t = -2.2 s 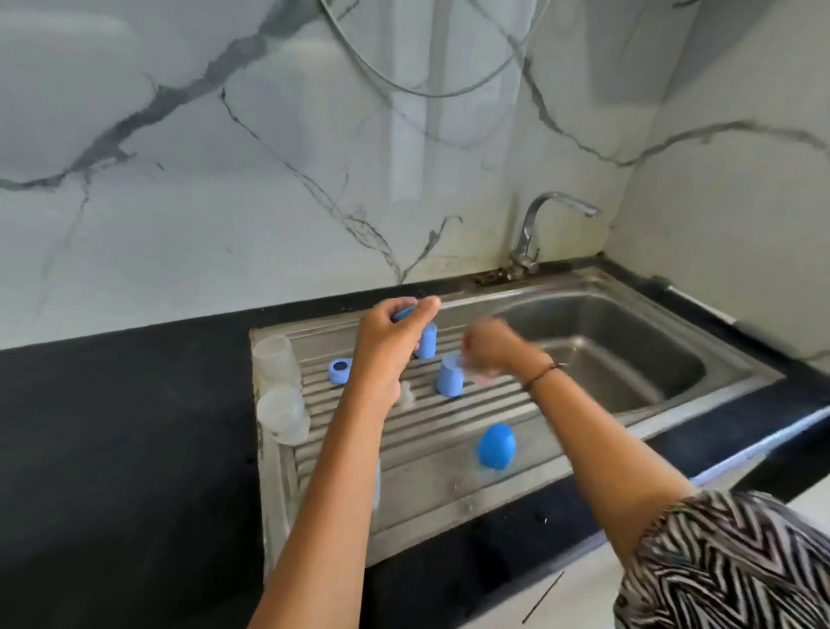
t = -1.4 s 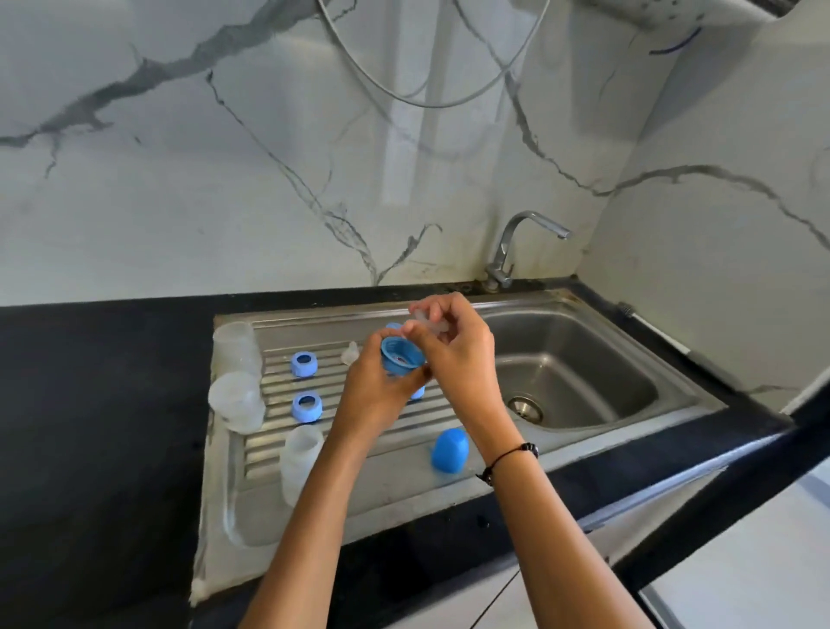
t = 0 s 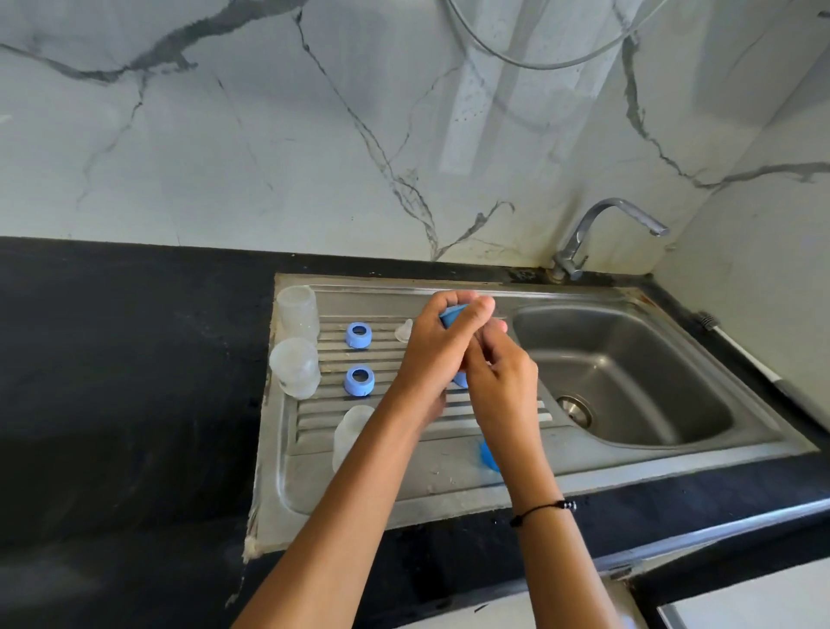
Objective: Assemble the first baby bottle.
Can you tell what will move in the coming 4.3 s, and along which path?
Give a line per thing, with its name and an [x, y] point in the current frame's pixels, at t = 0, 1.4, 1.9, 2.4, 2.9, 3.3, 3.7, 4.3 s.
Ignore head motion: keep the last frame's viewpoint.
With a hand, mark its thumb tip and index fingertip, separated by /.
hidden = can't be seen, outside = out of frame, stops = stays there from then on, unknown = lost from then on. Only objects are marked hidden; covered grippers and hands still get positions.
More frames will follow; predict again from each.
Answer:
bright blue screw ring: [454, 315] [448, 314] [438, 317] [416, 326] [371, 414] [395, 393] [479, 344] [508, 303]
clear silicone nipple: hidden [453, 319] [449, 325] [430, 326] [383, 400] [412, 384] [489, 322] [519, 275]
clear straight baby bottle: [350, 436] [350, 436] [350, 436] [350, 436] [350, 436] [366, 431] [463, 379] [489, 359]
left hand: [488, 298]/[484, 297] [441, 286]/[463, 308] [424, 295]/[445, 312] [408, 304]/[422, 315] [333, 427]/[361, 394] [409, 419]/[409, 390] [518, 392]/[462, 317] [527, 333]/[486, 279]
right hand: [466, 335]/[459, 354] [459, 316]/[457, 324] [439, 321]/[448, 326] [414, 343]/[432, 301] [361, 418]/[372, 395] [388, 397]/[398, 376] [463, 337]/[481, 338] [533, 301]/[506, 288]

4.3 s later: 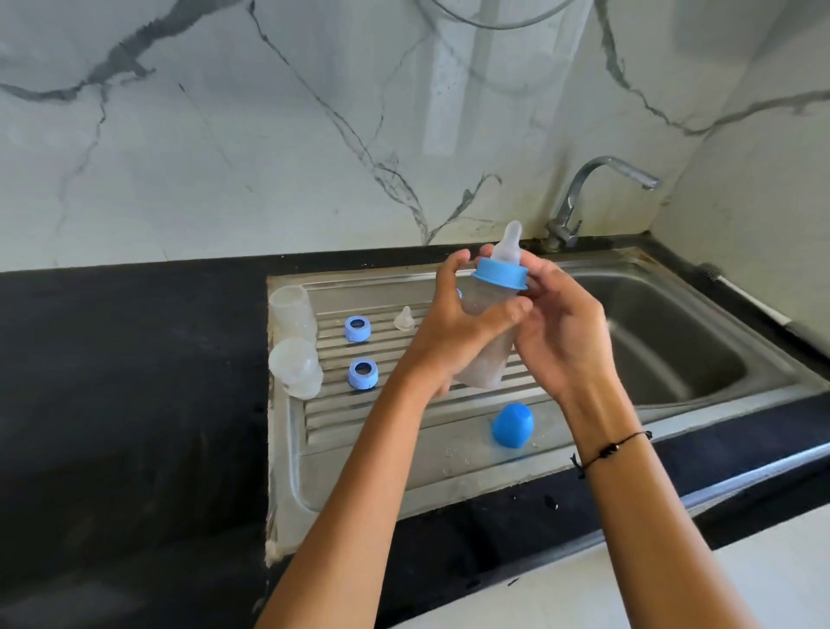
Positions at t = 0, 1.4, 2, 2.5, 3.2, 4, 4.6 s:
bright blue screw ring: [501, 274] [496, 270] [499, 275] [498, 290] [464, 307] [462, 302] [467, 316]
clear silicone nipple: [508, 244] [513, 242] [512, 248] [517, 266] [471, 284] [471, 280] [479, 301]
clear straight baby bottle: [486, 333] [473, 314] [483, 324] [486, 339] [454, 350] [451, 343] [443, 351]
dark blue domed cap: [512, 425] [512, 425] [512, 425] [512, 425] [508, 374] [502, 300] [512, 284]
left hand: [523, 302]/[477, 253] [530, 308]/[446, 226] [525, 309]/[443, 240] [523, 324]/[452, 253] [486, 324]/[469, 309] [482, 323]/[463, 307] [481, 336]/[469, 311]
right hand: [526, 269]/[497, 259] [509, 251]/[465, 245] [507, 268]/[475, 266] [499, 275]/[471, 286] [497, 359]/[509, 360] [494, 304]/[496, 283] [509, 299]/[490, 267]

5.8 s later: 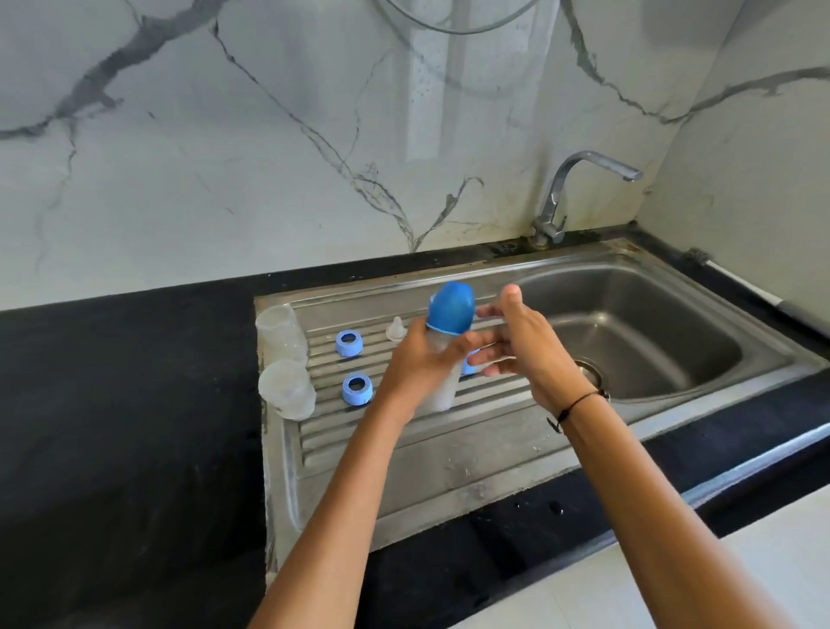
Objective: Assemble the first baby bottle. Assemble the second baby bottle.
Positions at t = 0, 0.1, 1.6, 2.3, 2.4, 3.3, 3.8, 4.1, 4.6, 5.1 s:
clear straight baby bottle: [442, 368] [441, 362] [428, 275] stops
dark blue domed cap: [450, 309] [438, 299] [429, 246] stops
clear contoured baby bottle: [287, 389] [287, 389] [287, 389] [287, 389] [287, 389] [327, 224] [364, 286] [365, 300] [405, 344] [417, 423]
periwinkle screw ring: [357, 389] [357, 389] [357, 389] [357, 389] [357, 389] [446, 230] [466, 282] [465, 284] [441, 333] [445, 398]
left hand: [479, 325]/[455, 326] [455, 316]/[446, 319] [425, 278]/[417, 254] [373, 323]/[376, 286] [347, 329]/[349, 296] [306, 214]/[308, 206] [376, 254]/[366, 260] [371, 255]/[368, 268] [402, 354]/[385, 336] [418, 456]/[422, 391]
right hand: [502, 286]/[472, 314] [472, 323]/[459, 315] [433, 268]/[437, 246] [393, 320]/[380, 302] [377, 342]/[363, 327] [439, 254]/[424, 237] [449, 284]/[448, 281] [445, 282]/[446, 276] [435, 329]/[430, 318] [439, 403]/[430, 383]

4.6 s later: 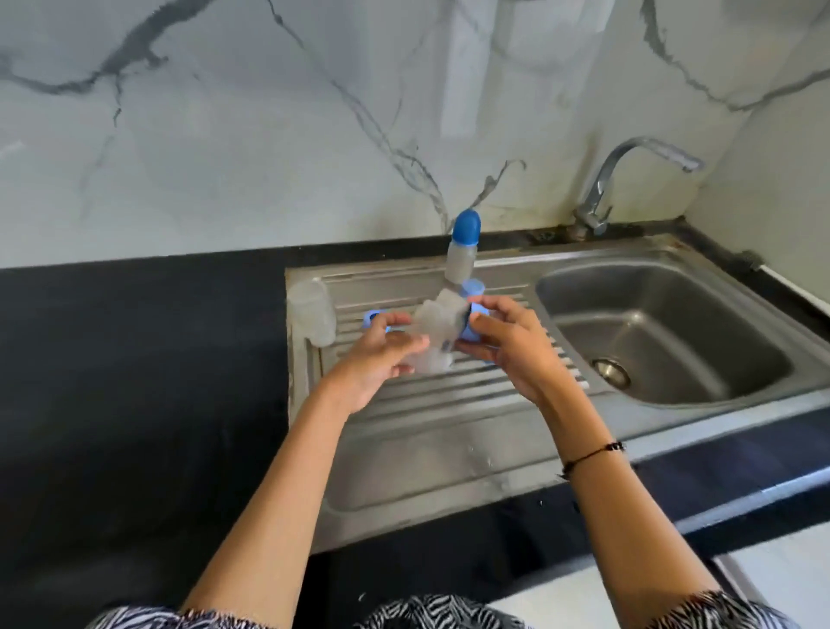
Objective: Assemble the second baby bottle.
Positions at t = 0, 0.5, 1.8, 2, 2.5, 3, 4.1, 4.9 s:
clear contoured baby bottle: [434, 331] [441, 410] stops
periwinkle screw ring: [475, 323] [472, 389] [413, 283] [430, 243] [431, 266] [441, 279] [455, 283] [448, 267]
clear silicone nipple: [441, 358] [441, 358] [458, 276] [464, 267] [481, 244] [456, 246] [465, 270] hidden
left hand: [433, 341]/[417, 321] [442, 445]/[449, 379] [428, 284]/[422, 284] [446, 244]/[443, 247] [448, 263]/[439, 258] [466, 282]/[445, 263] [483, 289]/[464, 264] [459, 259]/[463, 276]
right hand: [470, 318]/[464, 307] [466, 393]/[459, 373] [461, 265]/[469, 274] [477, 278]/[481, 287] [488, 249]/[497, 255] [473, 258]/[457, 209] [480, 275]/[472, 274] [456, 280]/[459, 294]

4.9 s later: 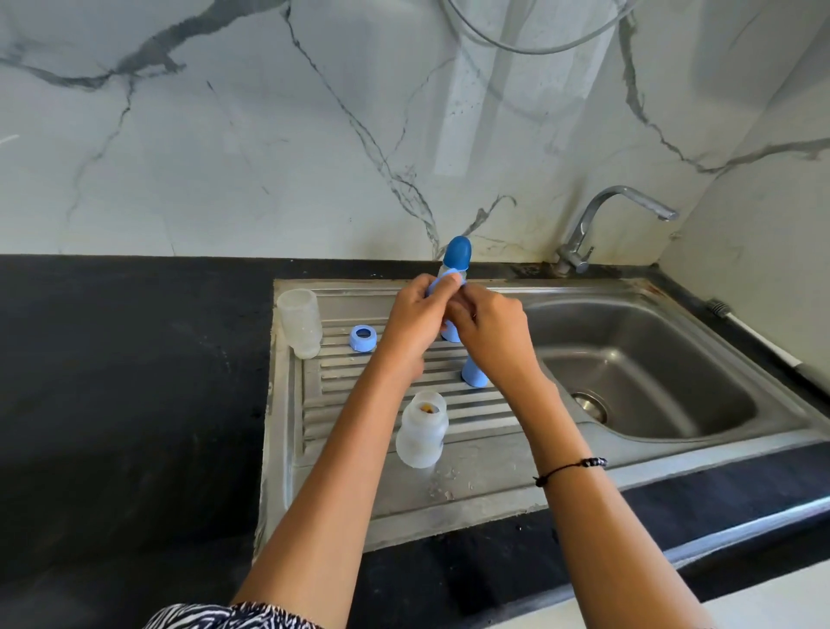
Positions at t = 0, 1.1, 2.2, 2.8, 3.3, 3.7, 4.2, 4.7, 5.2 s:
clear contoured baby bottle: [421, 431] [421, 431] [421, 431] [421, 431] [421, 435] [441, 406] [478, 365] [487, 353] [502, 381]
periwinkle screw ring: [444, 281] [452, 278] [428, 287] [439, 306] [435, 391] [464, 370] [488, 319] [507, 314] [515, 330]
clear silicone nipple: hidden [468, 280] [444, 283] [451, 296] [442, 374] [474, 354] [494, 291] [518, 290] [534, 307]
left hand: [455, 273]/[458, 291] [455, 272]/[464, 281] [419, 280]/[446, 298] [414, 312]/[432, 318] [409, 429]/[421, 391] [482, 412]/[449, 379] [516, 355]/[482, 336] [526, 349]/[479, 330] [550, 380]/[506, 351]
right hand: [450, 293]/[453, 308] [469, 274]/[472, 284] [439, 294]/[444, 275] [428, 315]/[441, 284] [424, 403]/[437, 383] [443, 378]/[466, 354] [484, 319]/[492, 297] [487, 320]/[517, 312] [507, 322]/[513, 307]

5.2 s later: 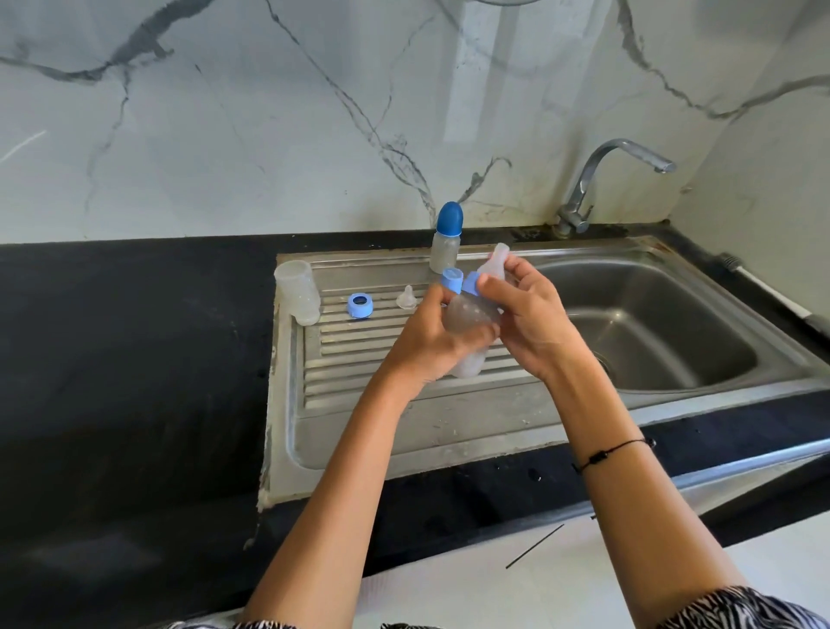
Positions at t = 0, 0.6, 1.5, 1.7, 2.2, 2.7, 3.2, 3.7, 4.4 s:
clear contoured baby bottle: [468, 332] [475, 335] [465, 319] [458, 306] [430, 313] [422, 312] [427, 294] [445, 294] [454, 300]
periwinkle screw ring: [480, 285] [484, 289] [476, 283] [472, 271] [452, 275] [435, 280] [436, 262] [453, 256] [465, 268]
clear silicone nipple: [495, 262] [500, 269] [490, 266] [486, 253] [462, 277] [442, 258] [442, 237] [460, 231] [475, 243]
periwinkle flat-topped cap: hidden hidden hidden hidden hidden [468, 323] [509, 229] [530, 330] [536, 249]
left hand: [508, 328]/[473, 304] [514, 329]/[475, 309] [501, 313]/[470, 299] [492, 295]/[473, 287] [460, 322]/[453, 301] [449, 307]/[428, 288] [457, 288]/[433, 271] [472, 283]/[450, 264] [481, 299]/[452, 271]
right hand: [471, 277]/[479, 263] [482, 286]/[483, 265] [478, 283]/[469, 281] [471, 263]/[460, 266] [427, 283]/[437, 297] [462, 326]/[470, 298] [515, 202]/[513, 218] [517, 317]/[527, 313] [538, 258]/[542, 232]

